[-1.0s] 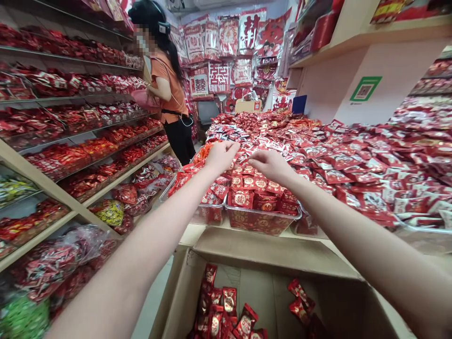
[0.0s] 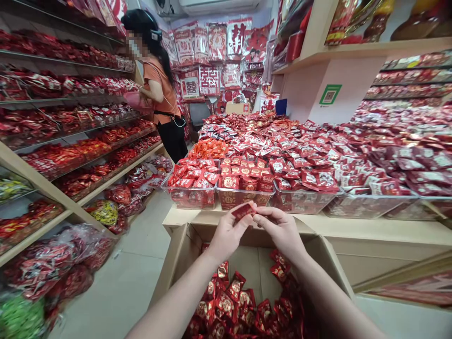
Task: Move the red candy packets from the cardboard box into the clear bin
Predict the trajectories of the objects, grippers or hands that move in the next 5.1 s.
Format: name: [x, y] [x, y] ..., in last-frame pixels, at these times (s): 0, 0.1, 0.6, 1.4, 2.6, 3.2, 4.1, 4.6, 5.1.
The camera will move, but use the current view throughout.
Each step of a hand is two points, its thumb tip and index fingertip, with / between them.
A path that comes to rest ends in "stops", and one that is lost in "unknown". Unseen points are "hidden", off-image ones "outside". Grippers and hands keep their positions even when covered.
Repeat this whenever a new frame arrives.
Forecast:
red candy packet: [244, 212] [247, 210] [246, 216] [231, 217] [249, 162] hidden hidden hidden hidden
red candy packet: hidden hidden hidden hidden hidden hidden hidden [252, 246] [262, 227]
left hand: [249, 215]/[253, 202] [246, 218]/[250, 204] [241, 214]/[238, 199] [224, 209]/[225, 207] [243, 162]/[242, 158] [255, 176]/[256, 170] [244, 299]/[248, 289] [250, 248]/[250, 234] [261, 225]/[259, 216]
right hand: [256, 217]/[256, 212] [260, 212]/[255, 208] [256, 216]/[256, 211] [246, 219]/[238, 220] [258, 163]/[255, 166] [257, 170]/[254, 170] [272, 267]/[263, 262] [250, 232]/[250, 242] [273, 219]/[268, 224]

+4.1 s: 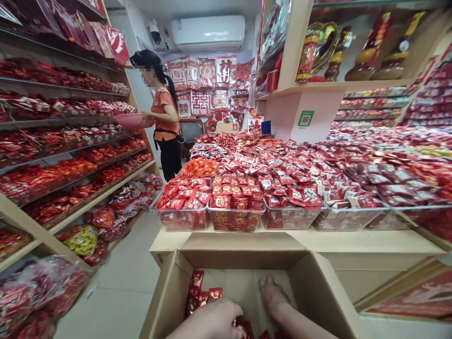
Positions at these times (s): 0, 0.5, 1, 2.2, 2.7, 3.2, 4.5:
red candy packet: hidden [247, 272] [256, 250] [244, 251] [250, 221] [230, 177] [240, 181]
left hand: [242, 338]/[247, 325] [245, 274]/[245, 258] [255, 248]/[252, 238] [240, 243]/[238, 235] [228, 213]/[232, 211] [229, 180]/[231, 175] [240, 184]/[237, 178]
right hand: [270, 294]/[261, 288] [245, 256]/[245, 267] [266, 241]/[262, 246] [254, 258]/[253, 256] [259, 230]/[251, 223] [231, 180]/[233, 182] [245, 182]/[244, 184]

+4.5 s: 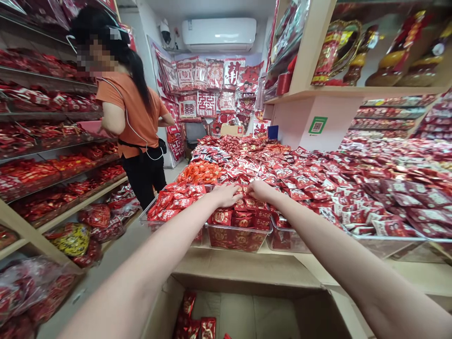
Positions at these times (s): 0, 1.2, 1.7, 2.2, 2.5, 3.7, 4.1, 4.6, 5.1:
red candy packet: [244, 191] [255, 193] hidden hidden hidden hidden hidden hidden hidden
red candy packet: hidden hidden hidden hidden [248, 323] [250, 298] [246, 313] [250, 296] [246, 292]
left hand: [244, 196]/[242, 187] [258, 199]/[255, 191] outside outside outside/[259, 309] [251, 296]/[250, 286] [252, 302]/[254, 302] [241, 284]/[253, 287] [240, 294]/[243, 291]
right hand: [251, 193]/[248, 195] [260, 195]/[260, 196] unknown

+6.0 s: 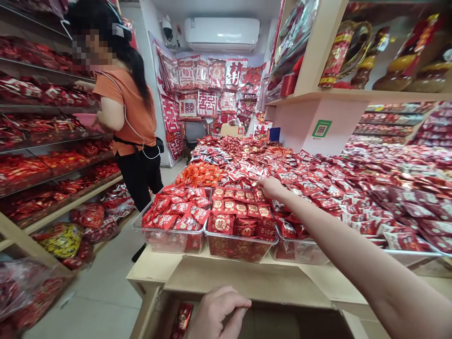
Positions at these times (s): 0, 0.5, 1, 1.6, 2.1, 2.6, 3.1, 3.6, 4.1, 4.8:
red candy packet: hidden hidden hidden hidden outside [264, 329] [262, 333] [277, 327] [279, 332] [275, 300]
left hand: [241, 309]/[251, 308] [244, 313]/[254, 314] [243, 317]/[254, 315] outside outside outside/[259, 320] outside [225, 232]/[229, 218] [227, 226]/[229, 214] [220, 234]/[228, 221]
right hand: [260, 186]/[259, 189] [257, 192]/[260, 194] [255, 190]/[260, 195] outside outside outside outside/[268, 336] [279, 333]/[274, 317] [279, 335]/[276, 323] [282, 300]/[280, 276]

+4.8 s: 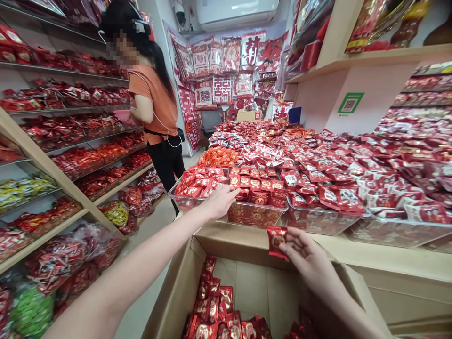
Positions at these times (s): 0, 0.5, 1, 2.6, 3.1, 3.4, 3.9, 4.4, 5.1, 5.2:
red candy packet: [278, 242] [236, 178] hidden hidden hidden hidden hidden hidden hidden hidden
red candy packet: hidden hidden hidden hidden [262, 279] [266, 268] [267, 264] [273, 259] [258, 261] [258, 263]
left hand: [235, 199]/[242, 190] [235, 198]/[232, 175] [236, 198]/[239, 186] [244, 323]/[247, 301] [260, 277]/[261, 278] [262, 257]/[261, 253] [261, 256]/[258, 248] [273, 277]/[269, 258] [264, 255]/[262, 253] [262, 254]/[262, 255]
right hand: [283, 241]/[283, 228] [243, 179]/[237, 177] [253, 182]/[246, 184] outside [266, 274]/[271, 283] [275, 260]/[279, 270] [286, 258]/[276, 259] [278, 254]/[276, 264] [268, 267]/[266, 273] [268, 269]/[267, 277]

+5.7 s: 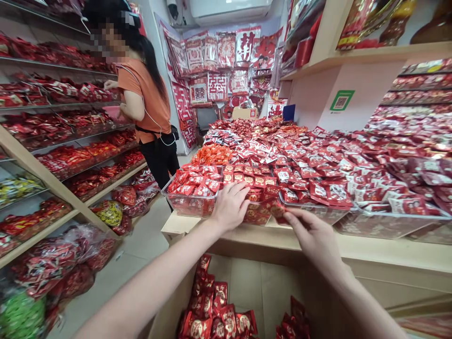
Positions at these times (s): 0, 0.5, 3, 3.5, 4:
red candy packet: [278, 211] [257, 179] hidden hidden hidden
red candy packet: hidden hidden hidden [259, 267] [250, 261]
left hand: [249, 201]/[253, 190] [252, 196]/[250, 189] [240, 327]/[247, 306] [258, 266]/[264, 262] [251, 263]/[256, 258]
right hand: [286, 215]/[282, 212] [261, 178]/[260, 179] unknown

